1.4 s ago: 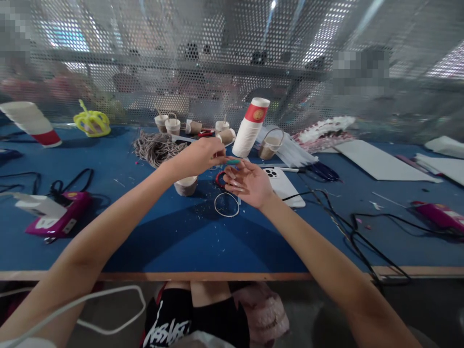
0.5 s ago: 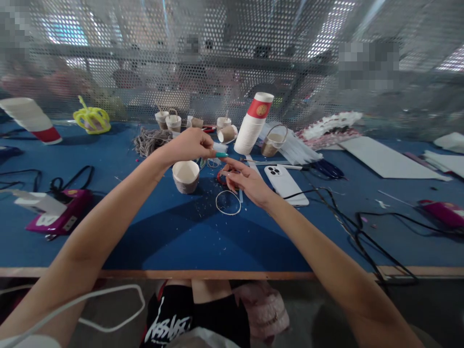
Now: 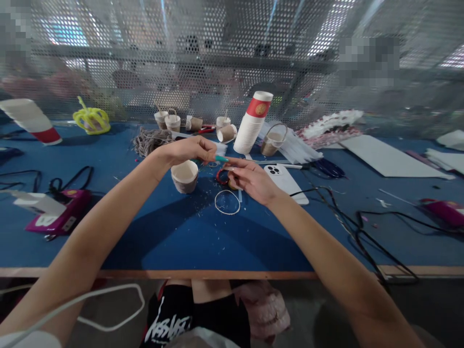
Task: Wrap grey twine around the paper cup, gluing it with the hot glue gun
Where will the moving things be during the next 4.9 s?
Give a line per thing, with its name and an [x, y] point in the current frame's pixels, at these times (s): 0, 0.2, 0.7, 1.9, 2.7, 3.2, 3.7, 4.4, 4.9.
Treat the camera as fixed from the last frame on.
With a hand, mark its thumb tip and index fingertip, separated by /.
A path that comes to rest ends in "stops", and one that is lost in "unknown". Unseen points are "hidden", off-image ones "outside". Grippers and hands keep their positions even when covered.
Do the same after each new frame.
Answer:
twine-wrapped paper cup: [185, 177] [185, 177] [185, 177] [195, 176] [231, 170] [208, 166] [208, 168] [203, 168] [204, 168]
blue hot glue gun: hidden hidden hidden [245, 183] [245, 183] [244, 177] [249, 172] [248, 171] [246, 174]
short piece of grey twine: [207, 166] [206, 165] [207, 155] hidden [210, 150] stops
left hand: [221, 160]/[202, 160] [219, 152]/[198, 156] [207, 143]/[203, 150] [198, 181]/[213, 159] [230, 196]/[214, 156] [223, 189]/[200, 155] [216, 179]/[201, 152] [216, 180]/[199, 159] [215, 181]/[199, 155]
right hand: [228, 170]/[221, 161] [232, 170]/[225, 156] [246, 150]/[251, 170] [233, 167]/[238, 163] [222, 179]/[220, 170] [235, 187]/[235, 163] [254, 180]/[252, 174] [233, 178]/[240, 186] [232, 182]/[239, 191]

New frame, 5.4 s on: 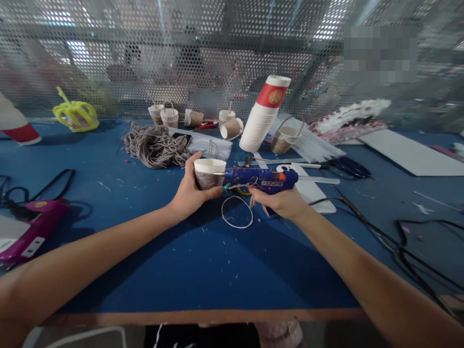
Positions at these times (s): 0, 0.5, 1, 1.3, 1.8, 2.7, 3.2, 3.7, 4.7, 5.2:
twine-wrapped paper cup: [210, 175] [209, 175] [207, 174] [208, 174] [208, 174] [208, 173] [207, 172] [207, 172] [180, 174] [173, 168]
blue hot glue gun: [262, 180] [262, 179] [264, 178] [263, 178] [265, 177] [270, 173] [272, 173] [274, 172] [260, 179] [260, 179]
left hand: [221, 189]/[200, 155] [218, 187]/[200, 153] [219, 185]/[199, 153] [219, 184]/[199, 152] [218, 183]/[201, 153] [214, 181]/[205, 163] [213, 181]/[203, 163] [212, 182]/[203, 163] [190, 175]/[171, 168] [185, 169]/[165, 162]
right hand: [245, 188]/[254, 195] [246, 188]/[256, 195] [248, 186]/[259, 193] [248, 187]/[258, 194] [249, 186]/[262, 191] [254, 185]/[264, 192] [256, 186]/[267, 192] [252, 184]/[265, 198] [224, 173]/[222, 168] [218, 169]/[219, 164]

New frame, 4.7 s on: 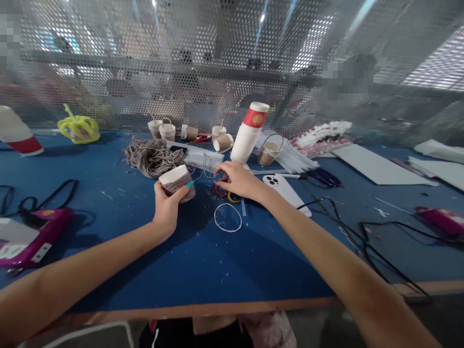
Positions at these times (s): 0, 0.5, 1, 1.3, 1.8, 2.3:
short piece of grey twine: [207, 165] [207, 165] [198, 173] [202, 172] stops
right hand: [216, 182]/[215, 179] [212, 178]/[212, 174] [205, 182]/[199, 165] [207, 182]/[203, 175] [204, 177]/[207, 178] [204, 192]/[205, 184]

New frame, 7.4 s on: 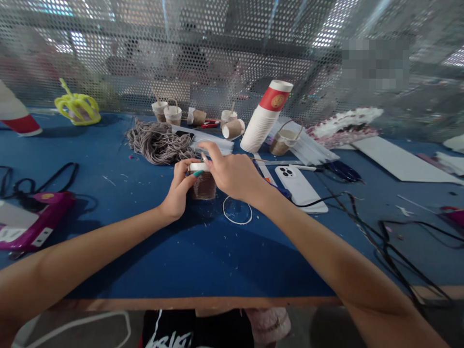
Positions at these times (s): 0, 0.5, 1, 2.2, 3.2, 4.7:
twine-wrapped paper cup: [202, 182] [202, 182] [200, 182] [199, 182] [202, 181] [215, 180]
short piece of grey twine: [207, 180] [207, 180] hidden hidden hidden [226, 181]
right hand: [210, 162]/[202, 147] [212, 159]/[207, 148] [213, 162]/[206, 150] [214, 167]/[203, 154] [224, 158]/[225, 137] [217, 196]/[226, 170]

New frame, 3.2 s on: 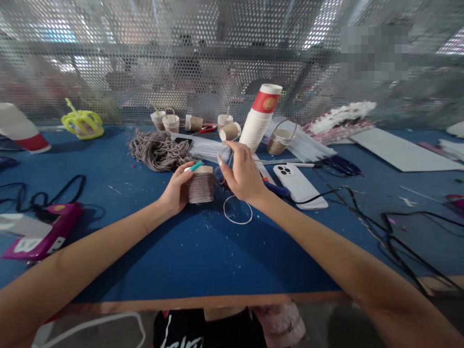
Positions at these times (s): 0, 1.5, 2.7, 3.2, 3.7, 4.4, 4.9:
twine-wrapped paper cup: [201, 185] [213, 183] [213, 186] [211, 184] [214, 181] stops
left hand: [194, 168]/[193, 164] [209, 201]/[196, 181] [212, 210]/[198, 178] [209, 209]/[190, 170] [203, 203]/[190, 174] [203, 201]/[196, 177] [203, 201]/[198, 178]
right hand: [220, 161]/[220, 141] [215, 198]/[221, 173] [214, 202]/[223, 172] [215, 203]/[231, 168] [218, 199]/[228, 173] stops

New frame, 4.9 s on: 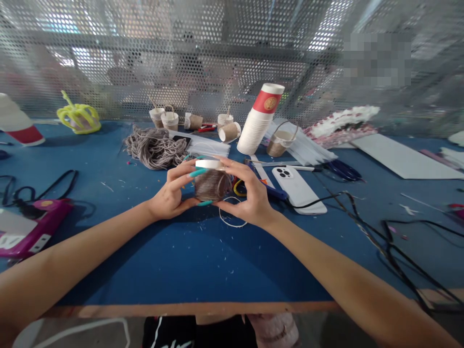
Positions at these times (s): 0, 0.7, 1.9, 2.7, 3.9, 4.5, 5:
twine-wrapped paper cup: [210, 181] [206, 177] [207, 182] [206, 179] [210, 179] [208, 180] [192, 163]
blue hot glue gun: [269, 189] [269, 189] [269, 189] [269, 189] [269, 189] [260, 185] [274, 158]
short piece of grey twine: [222, 185] [215, 180] [217, 184] [215, 182] [216, 186] [215, 183] [193, 168]
left hand: [197, 201]/[192, 177] [204, 200]/[187, 162] [206, 202]/[193, 166] [204, 199]/[189, 165] [200, 196]/[188, 164] [204, 195]/[196, 164] [192, 195]/[168, 152]
right hand: [212, 200]/[221, 172] [231, 189]/[244, 166] [236, 161]/[231, 165] [242, 164]/[243, 144] [250, 166]/[245, 157] [263, 200]/[260, 179] [267, 169]/[267, 170]

